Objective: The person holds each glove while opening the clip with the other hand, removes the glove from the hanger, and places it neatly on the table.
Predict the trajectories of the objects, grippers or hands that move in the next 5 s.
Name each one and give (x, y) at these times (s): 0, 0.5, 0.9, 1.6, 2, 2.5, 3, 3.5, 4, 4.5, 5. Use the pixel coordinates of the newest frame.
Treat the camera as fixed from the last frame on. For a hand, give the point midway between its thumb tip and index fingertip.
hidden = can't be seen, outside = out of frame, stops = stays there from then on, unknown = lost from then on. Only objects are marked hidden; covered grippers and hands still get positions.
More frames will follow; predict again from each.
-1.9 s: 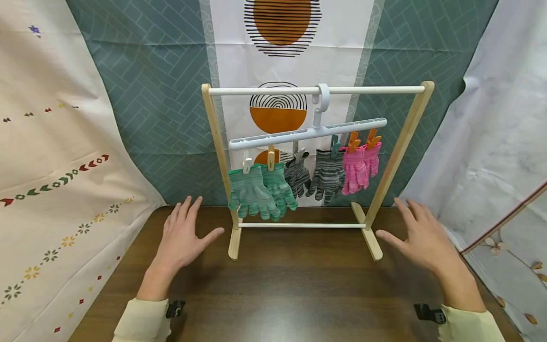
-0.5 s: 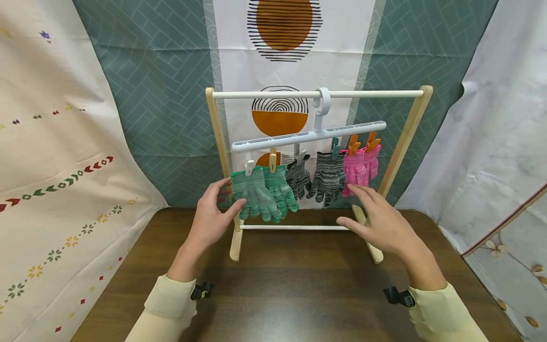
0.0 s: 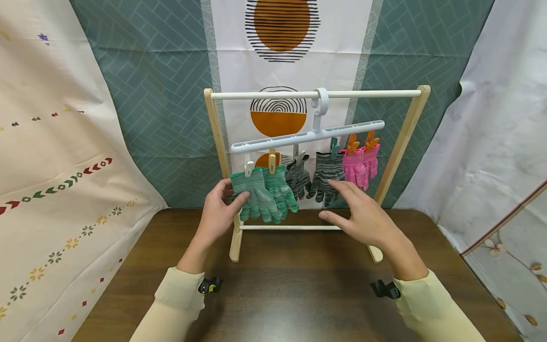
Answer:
green knit glove: (253, 195) (254, 196) (255, 200) (256, 209) (257, 210) (258, 210) (254, 215) (245, 218) (234, 219) (225, 218) (213, 217)
white clip: (249, 168) (249, 168) (249, 168) (249, 168) (250, 171) (249, 171) (249, 171) (248, 168) (244, 164) (245, 164) (240, 148)
left hand: (242, 188) (244, 188) (244, 187) (246, 188) (248, 190) (247, 190) (246, 196) (236, 202) (225, 203) (216, 202) (203, 201)
right hand: (323, 198) (299, 193) (279, 185) (252, 165) (248, 161) (244, 160) (244, 160) (242, 161) (242, 159) (245, 159) (253, 167)

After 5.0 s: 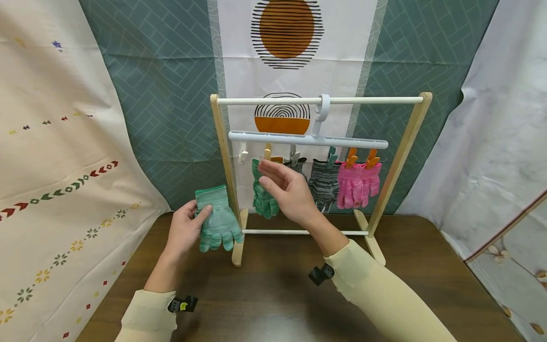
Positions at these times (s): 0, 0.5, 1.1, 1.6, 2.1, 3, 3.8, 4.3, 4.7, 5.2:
green knit glove: (218, 219) (202, 222) (187, 226) (183, 230) (181, 236) (181, 242) (176, 245) stops
left hand: (208, 204) (193, 206) (179, 208) (175, 213) (173, 221) (173, 228) (184, 212) (199, 202) (214, 201) (237, 199)
right hand: (258, 171) (266, 183) (281, 201) (292, 215) (299, 226) (306, 226) (307, 213) (305, 206) (301, 201) (295, 192)

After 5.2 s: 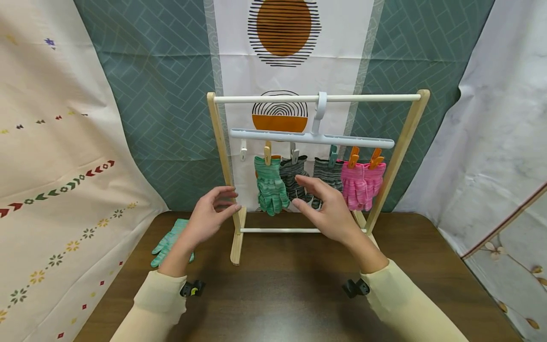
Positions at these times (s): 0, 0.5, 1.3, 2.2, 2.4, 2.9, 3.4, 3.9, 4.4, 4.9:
green knit glove: (271, 186) (271, 186) (266, 190) (269, 205) (270, 207) (269, 206) (267, 207) (264, 213) (257, 218) (250, 220)
left hand: (235, 197) (252, 180) (261, 178) (265, 187) (266, 189) (264, 187) (262, 188) (259, 193) (252, 198) (245, 201)
right hand: (293, 190) (285, 184) (275, 173) (267, 155) stops

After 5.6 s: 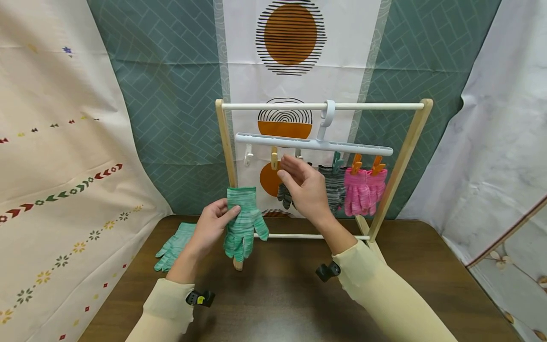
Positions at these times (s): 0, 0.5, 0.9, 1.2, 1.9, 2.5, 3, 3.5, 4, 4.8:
green knit glove: (244, 223) (227, 222) (218, 227) (217, 229) (217, 229) (223, 232) (223, 238) (223, 241) stops
left hand: (237, 208) (223, 207) (210, 206) (207, 208) (210, 214) (212, 218) (214, 224) (212, 229) (208, 225) (217, 217)
right hand: (278, 164) (285, 173) (292, 185) (299, 194) (310, 210) (320, 222) (325, 228) (325, 231) (327, 228) (331, 214)

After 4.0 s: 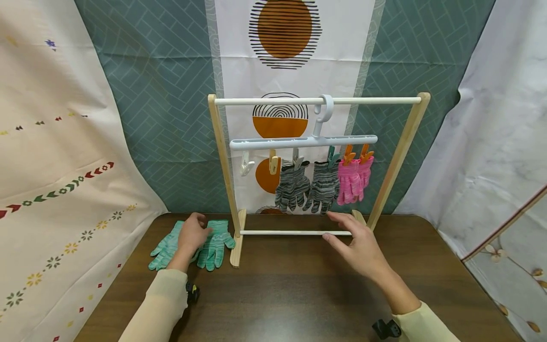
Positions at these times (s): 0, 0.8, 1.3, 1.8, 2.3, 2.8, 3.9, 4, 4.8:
gray striped knit glove: (293, 185) (293, 185) (293, 185) (293, 185) (293, 185) (295, 188) (293, 193) (293, 193) (293, 199)
left hand: (204, 223) (213, 215) (242, 209) (274, 196) (290, 184) (289, 183) (289, 185) (289, 185) (288, 190)
right hand: (324, 225) (328, 211) (327, 198) (318, 183) (309, 170) (302, 162) (293, 155) stops

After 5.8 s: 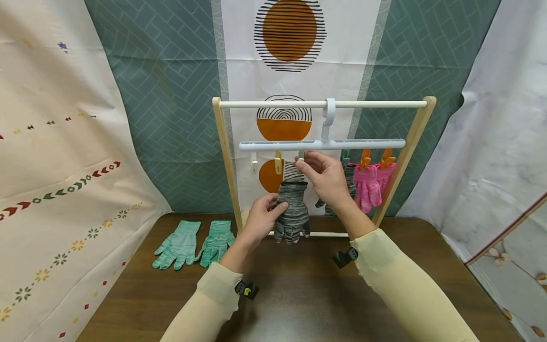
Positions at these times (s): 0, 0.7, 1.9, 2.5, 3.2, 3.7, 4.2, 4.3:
gray striped knit glove: (291, 213) (281, 221) (249, 230) (230, 233) (202, 248) (181, 264) (169, 278) (167, 279)
left hand: (286, 201) (275, 208) (239, 218) (218, 220) (195, 230) (176, 249) (164, 263) (164, 262)
right hand: (295, 159) (295, 158) (305, 169) (314, 185) (323, 207) (327, 221) (335, 232) (336, 233)

